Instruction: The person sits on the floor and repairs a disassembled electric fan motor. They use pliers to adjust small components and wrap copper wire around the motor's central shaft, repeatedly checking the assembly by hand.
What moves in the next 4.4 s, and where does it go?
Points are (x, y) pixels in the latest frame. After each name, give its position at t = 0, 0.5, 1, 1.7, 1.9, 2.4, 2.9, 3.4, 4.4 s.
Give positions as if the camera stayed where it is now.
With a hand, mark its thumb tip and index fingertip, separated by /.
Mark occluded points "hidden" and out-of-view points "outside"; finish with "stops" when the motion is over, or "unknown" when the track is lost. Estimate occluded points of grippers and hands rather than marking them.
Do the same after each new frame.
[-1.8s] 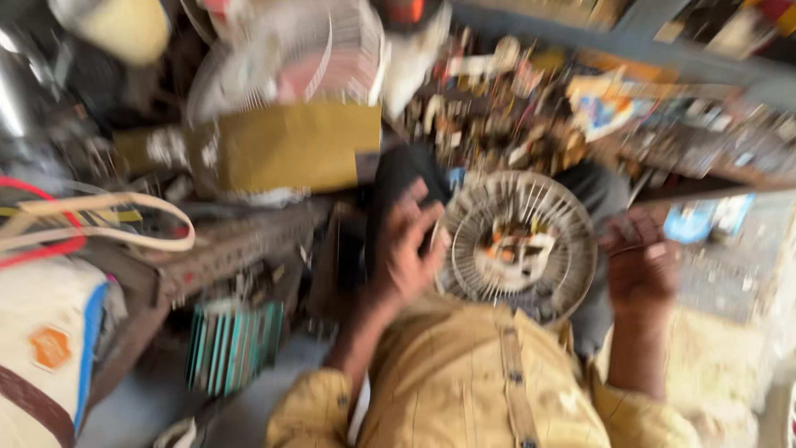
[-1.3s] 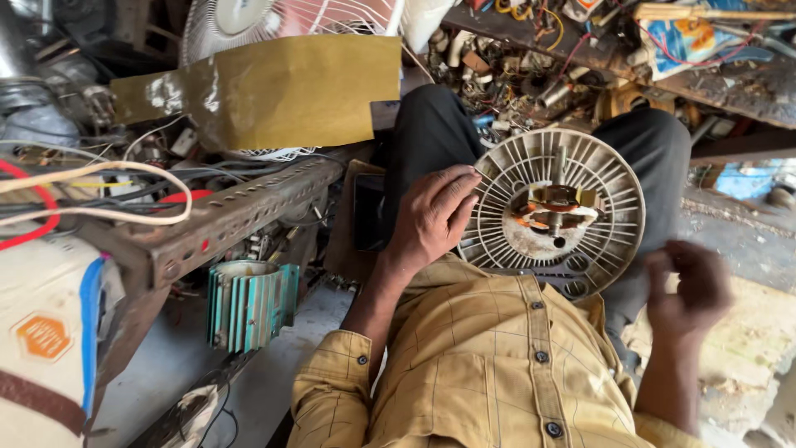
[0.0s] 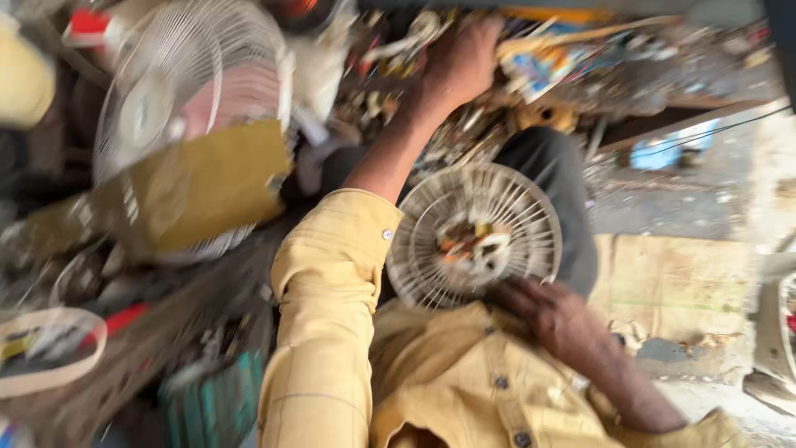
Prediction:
metal scissors: hidden hidden (591, 290) (442, 302) (442, 303) (448, 303) (447, 301) (450, 299) (456, 292)
olive insulation paper piece: hidden hidden (404, 132) (422, 231) (426, 231) (430, 231) (432, 232) (441, 240) (446, 241)
left hand: (498, 48)/(504, 19) (478, 15)/(475, 13) (402, 152)/(387, 107) (419, 242)/(404, 209) (423, 239)/(408, 208) (427, 237)/(413, 207) (429, 236)/(416, 207) (436, 246)/(426, 216) (452, 248)/(454, 214)
right hand: (508, 319)/(488, 291) (528, 318)/(510, 291) (587, 335)/(577, 272) (484, 348)/(456, 290) (488, 347)/(459, 286) (489, 344)/(458, 287) (491, 338)/(463, 282) (483, 333)/(462, 276) (481, 322)/(464, 274)

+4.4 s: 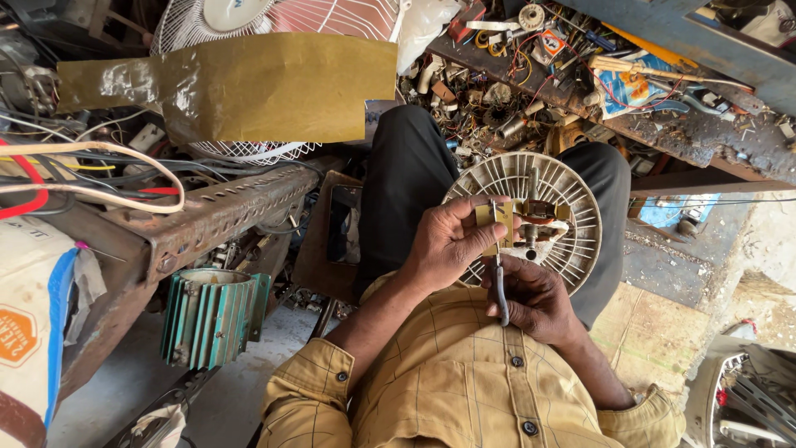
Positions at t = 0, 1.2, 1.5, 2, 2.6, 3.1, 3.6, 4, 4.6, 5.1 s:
fan motor stator on round white grille: (532, 219) (532, 219) (532, 219) (532, 219) (532, 219) (513, 224) (522, 225) (523, 224) (522, 224) (515, 229)
metal scissors: (499, 268) (501, 275) (539, 296) hidden hidden (527, 303) stops
olive insulation paper piece: (495, 220) (491, 222) (463, 188) (514, 282) (504, 262) (484, 244) (514, 240) (524, 233) (531, 235) (546, 249)
left hand: (500, 228)/(509, 198) (494, 220)/(505, 213) (466, 187)/(474, 179) (507, 279)/(513, 269) (499, 264)/(502, 247) (461, 241)/(461, 231) (501, 246)/(505, 233) (519, 251)/(519, 216) (520, 244)/(531, 214) (538, 254)/(552, 226)
right hand: (492, 309)/(487, 261) (496, 315)/(486, 270) (538, 323)/(526, 281) (517, 302)/(529, 275) (526, 275)/(531, 262) (533, 237)/(538, 222) (525, 257)/(535, 245) (532, 253)/(540, 235) (532, 252)/(552, 221) (537, 272)/(555, 253)

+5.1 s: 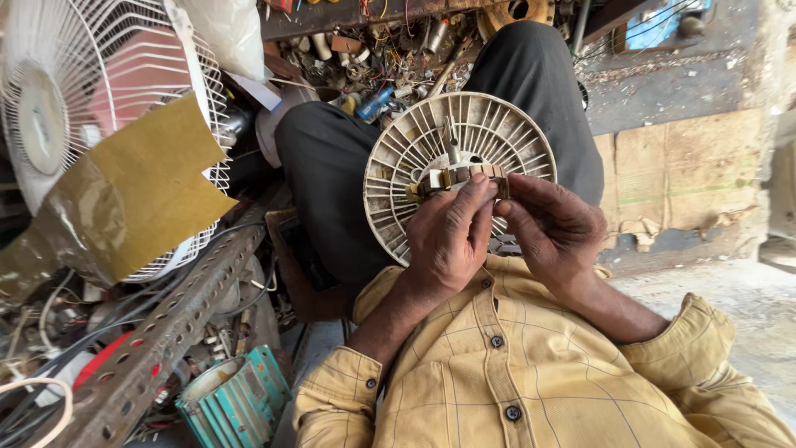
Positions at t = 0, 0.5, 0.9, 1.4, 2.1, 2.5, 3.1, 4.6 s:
olive insulation paper piece: (500, 188) (507, 179) (501, 175) (492, 170) hidden hidden hidden (487, 171)
left hand: (492, 200)/(480, 176) (485, 194)/(476, 175) (481, 189)/(448, 128) (455, 198)/(423, 136) (477, 173)/(491, 167) (471, 188)/(457, 182) (477, 181)/(469, 184) (482, 192)/(480, 173)
right hand: (509, 209)/(517, 180) (497, 204)/(505, 179) (491, 195)/(499, 139) (478, 195)/(482, 148) (473, 187)/(463, 163) (469, 199)/(462, 173) (479, 198)/(464, 167) (493, 176)/(495, 157)

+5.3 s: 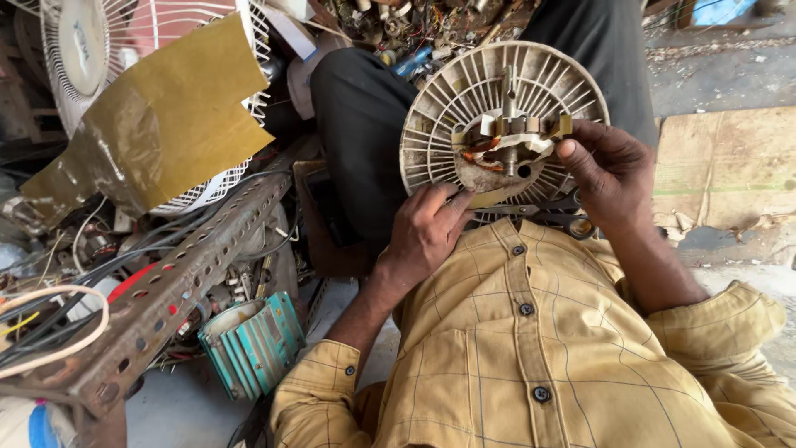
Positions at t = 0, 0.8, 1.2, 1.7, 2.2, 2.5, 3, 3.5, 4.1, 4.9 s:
olive insulation paper strip: (490, 197) (503, 175) (512, 161) (514, 147) (511, 139) (509, 141) (503, 139) (503, 129) (501, 123) hidden
left hand: (469, 218)/(469, 196) (471, 207)/(471, 198) (499, 172)/(488, 159) (514, 174)/(493, 133) (504, 152)/(494, 131) (502, 149)/(483, 131) (497, 149)/(484, 132) (499, 144)/(444, 67) (490, 111)/(482, 37) (491, 137)/(503, 133)
right hand: (566, 149)/(565, 134) (502, 215)/(498, 202) (534, 177)/(540, 163) (527, 167)/(535, 132) (524, 157)/(535, 119) (519, 159)/(531, 127) (512, 159)/(525, 131) (508, 144)/(527, 68) (505, 147)/(512, 85) (495, 160)/(493, 92)

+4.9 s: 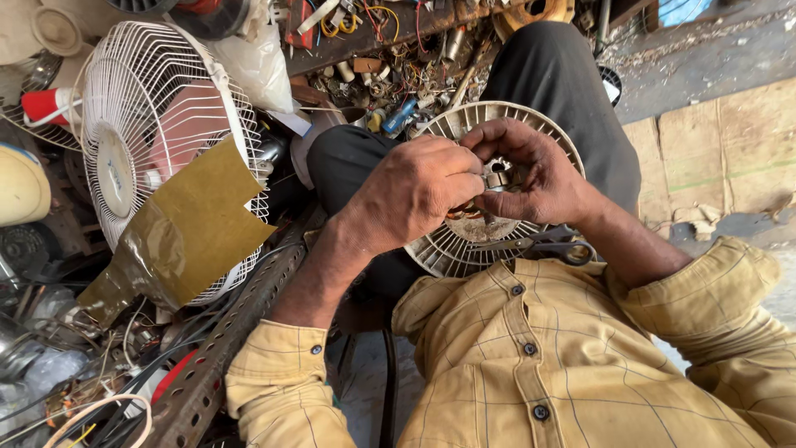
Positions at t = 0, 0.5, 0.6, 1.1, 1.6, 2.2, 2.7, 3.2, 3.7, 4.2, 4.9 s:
left hand: (470, 189)/(481, 183) (471, 202)/(474, 193) (469, 203)/(460, 204) (461, 200)/(470, 194) (475, 215)/(463, 220) (490, 200)/(458, 149) (498, 196)/(490, 173) (493, 191)/(489, 176) (497, 191)/(484, 178) (480, 170)/(473, 164) (470, 206)/(454, 186)
right hand: (482, 204)/(467, 145) (480, 211)/(462, 153) (478, 212)/(461, 153) (480, 210)/(462, 158) (491, 208)/(472, 161) (496, 207)/(488, 183) (507, 200)/(504, 178) (528, 183)/(537, 167) (514, 176)/(518, 162) (497, 173)/(502, 146) (524, 116)/(490, 88)

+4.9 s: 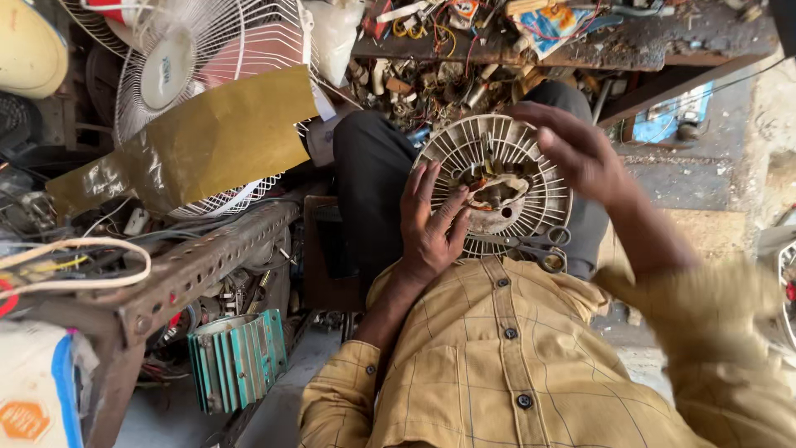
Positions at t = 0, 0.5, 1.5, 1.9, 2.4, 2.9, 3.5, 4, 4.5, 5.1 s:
left hand: (468, 209)/(464, 182) (485, 214)/(468, 211) (484, 157)/(485, 154) (508, 212)/(504, 201) (490, 184)/(496, 179) (482, 200)/(480, 183) (504, 195)/(501, 187) (483, 197)/(479, 189) (499, 203)/(483, 189) (501, 192)/(486, 178)
right hand: (536, 141)/(514, 114) (487, 182)/(473, 189) (541, 258)/(527, 240) (523, 163)/(527, 160) (534, 257)/(519, 246) (508, 145)/(510, 127) (508, 202)/(511, 188) (507, 196)/(515, 181) (507, 207)/(522, 188) (513, 182)/(524, 164)

